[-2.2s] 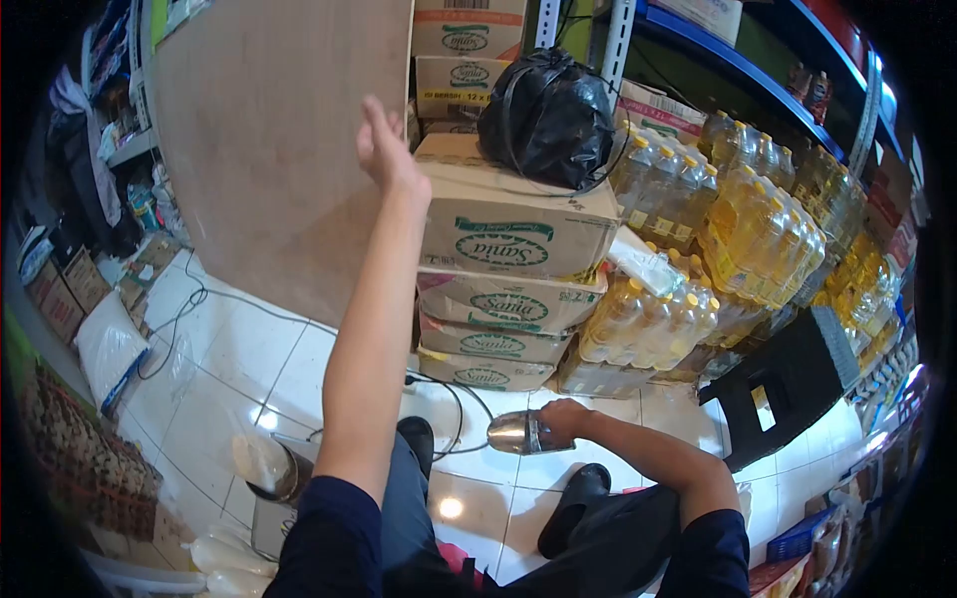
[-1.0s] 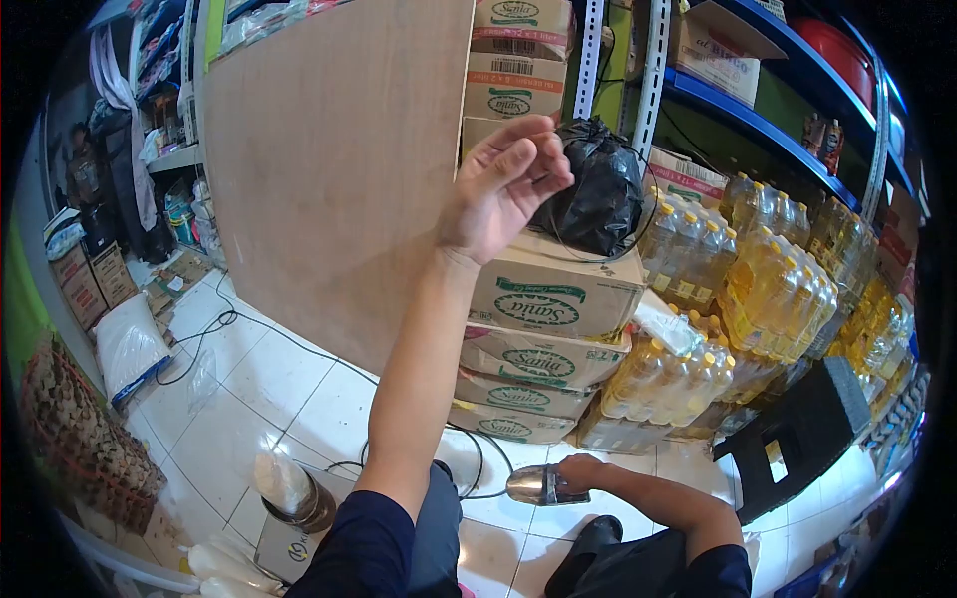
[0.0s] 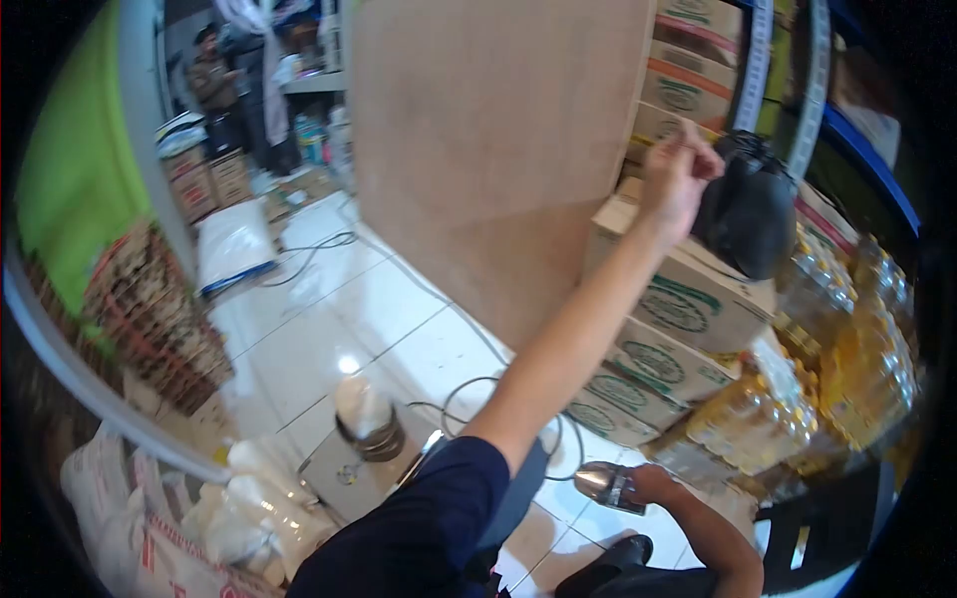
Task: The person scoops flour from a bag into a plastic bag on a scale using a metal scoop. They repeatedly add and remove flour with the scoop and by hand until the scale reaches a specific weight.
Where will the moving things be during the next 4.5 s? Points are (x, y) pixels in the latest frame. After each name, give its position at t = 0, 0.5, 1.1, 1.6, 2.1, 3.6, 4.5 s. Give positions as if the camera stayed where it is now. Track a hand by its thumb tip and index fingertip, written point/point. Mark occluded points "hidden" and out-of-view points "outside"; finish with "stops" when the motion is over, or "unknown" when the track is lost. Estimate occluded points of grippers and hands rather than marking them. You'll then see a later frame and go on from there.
metal scoop: (606, 484) (607, 487) (608, 487) (608, 487) (608, 487) (658, 479) outside
left hand: (683, 122)/(699, 154) (679, 124)/(695, 147) (697, 132)/(699, 158) (686, 127)/(693, 156) (679, 127)/(688, 140) (735, 171)/(736, 151) (696, 475)/(704, 477)
right hand: (625, 494)/(626, 478) (624, 495)/(627, 478) (624, 495)/(628, 479) (624, 495)/(628, 478) (624, 495)/(629, 478) (673, 496)/(679, 486) outside

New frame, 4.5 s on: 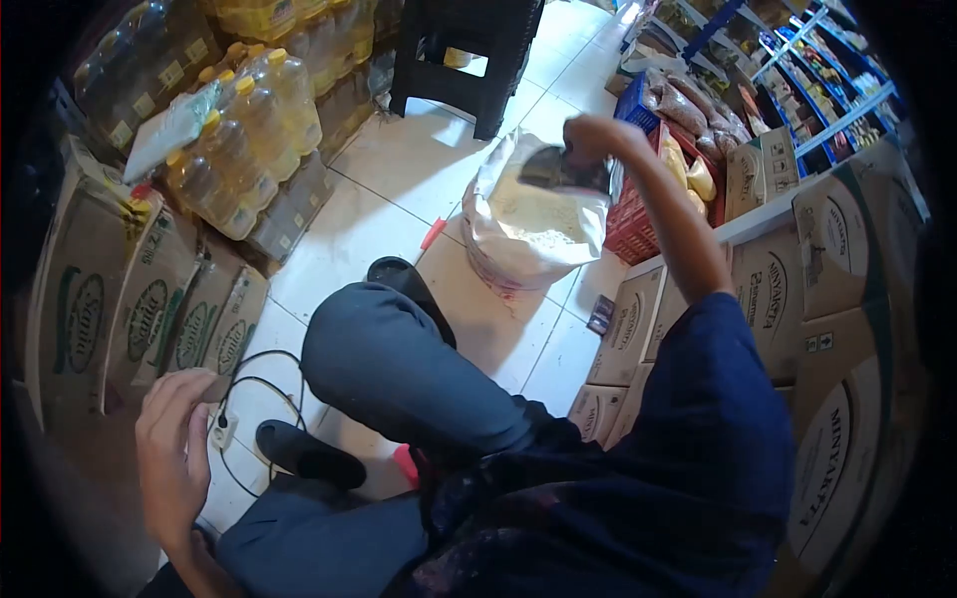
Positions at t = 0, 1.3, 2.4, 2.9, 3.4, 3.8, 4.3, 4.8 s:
metal scoop: (565, 170) (529, 216) hidden hidden (87, 346) outside outside outside
left hand: (190, 408)/(195, 381) (219, 424)/(211, 391) (257, 317)/(236, 301) (279, 323)/(257, 314) (316, 350)/(290, 340) (293, 325)/(267, 318) (279, 306)/(254, 298) (260, 315)/(235, 305)
right hand: (570, 164)/(578, 155) (525, 208)/(527, 204) (485, 152)/(490, 151) (399, 59)/(409, 60) (56, 348)/(52, 324) outside outside outside

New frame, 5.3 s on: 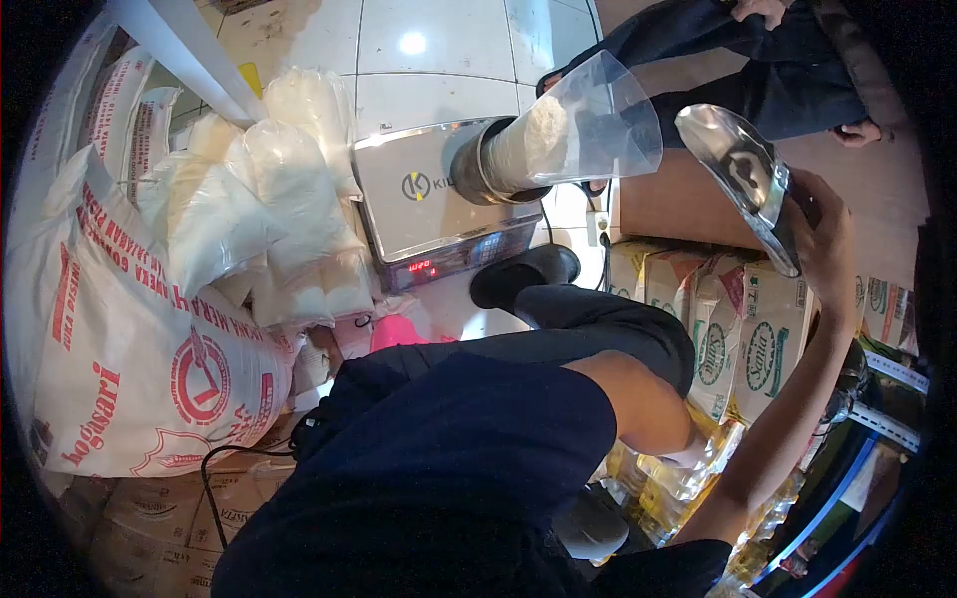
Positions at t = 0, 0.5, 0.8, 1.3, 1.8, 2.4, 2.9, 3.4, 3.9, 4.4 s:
metal scoop: (743, 176) (751, 207) (727, 165) (616, 127) (647, 151) (762, 248) (748, 228) (723, 199) (717, 218) (760, 282)
left hand: (652, 475)/(661, 458) (644, 482)/(655, 466) (631, 232)/(672, 249) (538, 54)/(559, 77) (578, 41)/(606, 77) outside (618, 151)/(688, 127) (612, 149)/(668, 151) (614, 122)/(664, 126) (465, 85)/(448, 42)
right hand: (790, 198)/(785, 178) (793, 245)/(796, 219) (776, 205)/(779, 179) (640, 118)/(641, 111) (682, 167)/(686, 155) (783, 281)/(784, 270) (773, 261)/(783, 243) (753, 230)/(757, 206) (750, 242)/(758, 222) (781, 316)/(787, 298)

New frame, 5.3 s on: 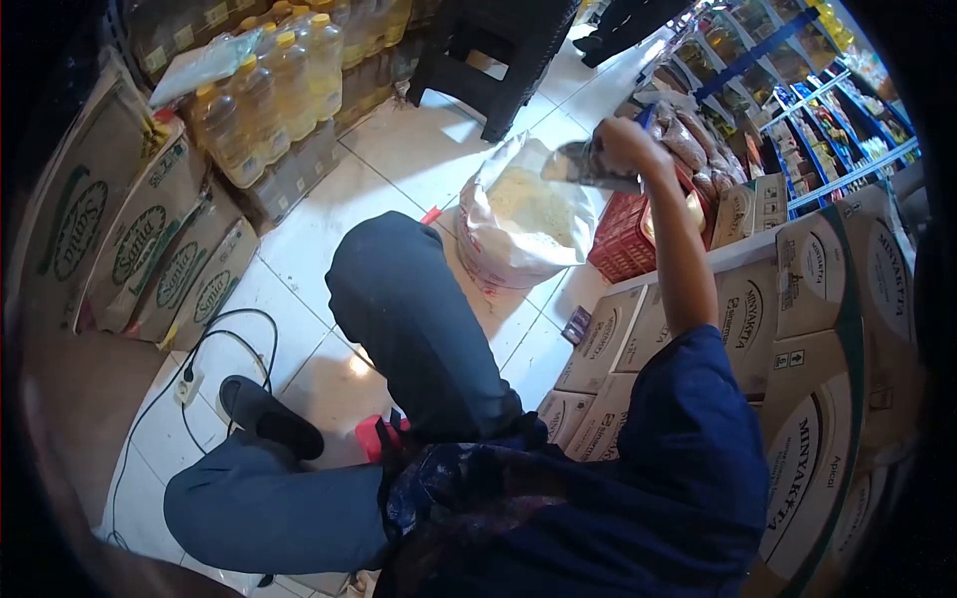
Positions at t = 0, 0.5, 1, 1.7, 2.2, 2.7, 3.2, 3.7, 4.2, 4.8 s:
metal scoop: (586, 166) (578, 203) (552, 199) (560, 191) (554, 209) (557, 227) (558, 204) (549, 228) (461, 257) hidden
right hand: (604, 154)/(601, 144) (577, 192)/(574, 186) (541, 195)/(553, 188) (547, 187)/(558, 178) (540, 207)/(550, 193) (541, 222)/(546, 213) (540, 186)/(549, 183) (525, 215)/(543, 204) outside (145, 238)/(159, 270)

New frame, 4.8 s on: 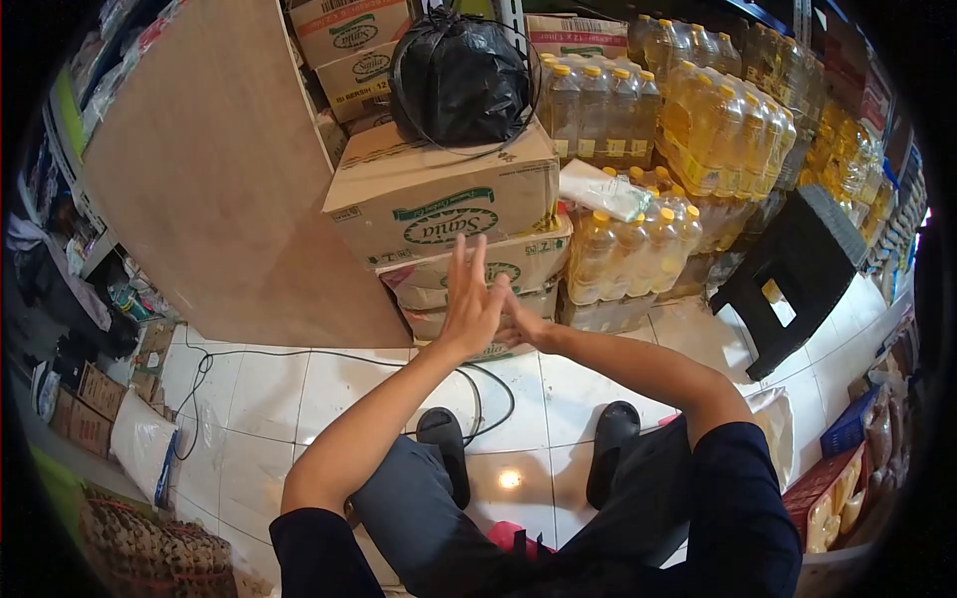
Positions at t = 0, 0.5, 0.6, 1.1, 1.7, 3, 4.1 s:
left hand: (501, 278)/(485, 239) (475, 253)/(512, 244) (491, 256)/(517, 231) (524, 336)/(498, 355) (520, 346)/(502, 354) (475, 336)/(460, 344) (477, 351)/(461, 361)
right hand: (502, 284)/(486, 308) (516, 275)/(507, 271) (518, 286)/(515, 284) (485, 384)/(458, 377) (499, 376)/(476, 367) (500, 358)/(465, 350) (500, 366)/(473, 356)

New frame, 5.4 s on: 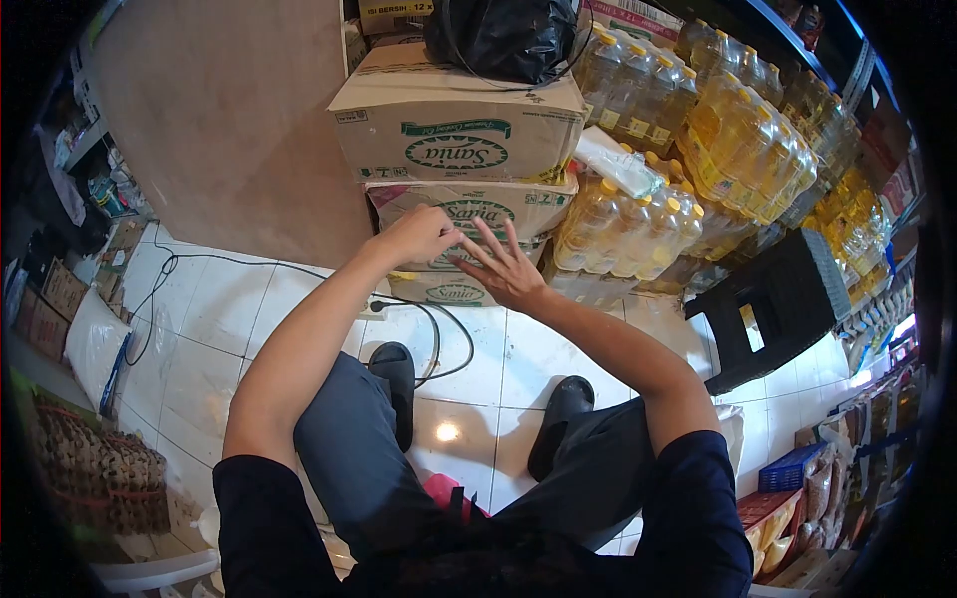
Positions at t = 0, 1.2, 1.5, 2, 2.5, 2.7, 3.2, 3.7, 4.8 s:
left hand: (454, 236)/(441, 245) (536, 266)/(545, 301) (526, 369)/(524, 392) (518, 350)/(530, 375) (561, 398)/(517, 392) (557, 462)/(502, 436) (522, 474)/(539, 443) (520, 392)/(517, 374) (523, 403)/(519, 376)
right hand: (482, 277)/(456, 252) (438, 365)/(454, 364) (477, 484)/(469, 449) (482, 473)/(475, 428) (517, 278)/(468, 271) (474, 355)/(446, 354) (476, 454)/(457, 448) (448, 361)/(428, 305) (458, 391)/(425, 307)

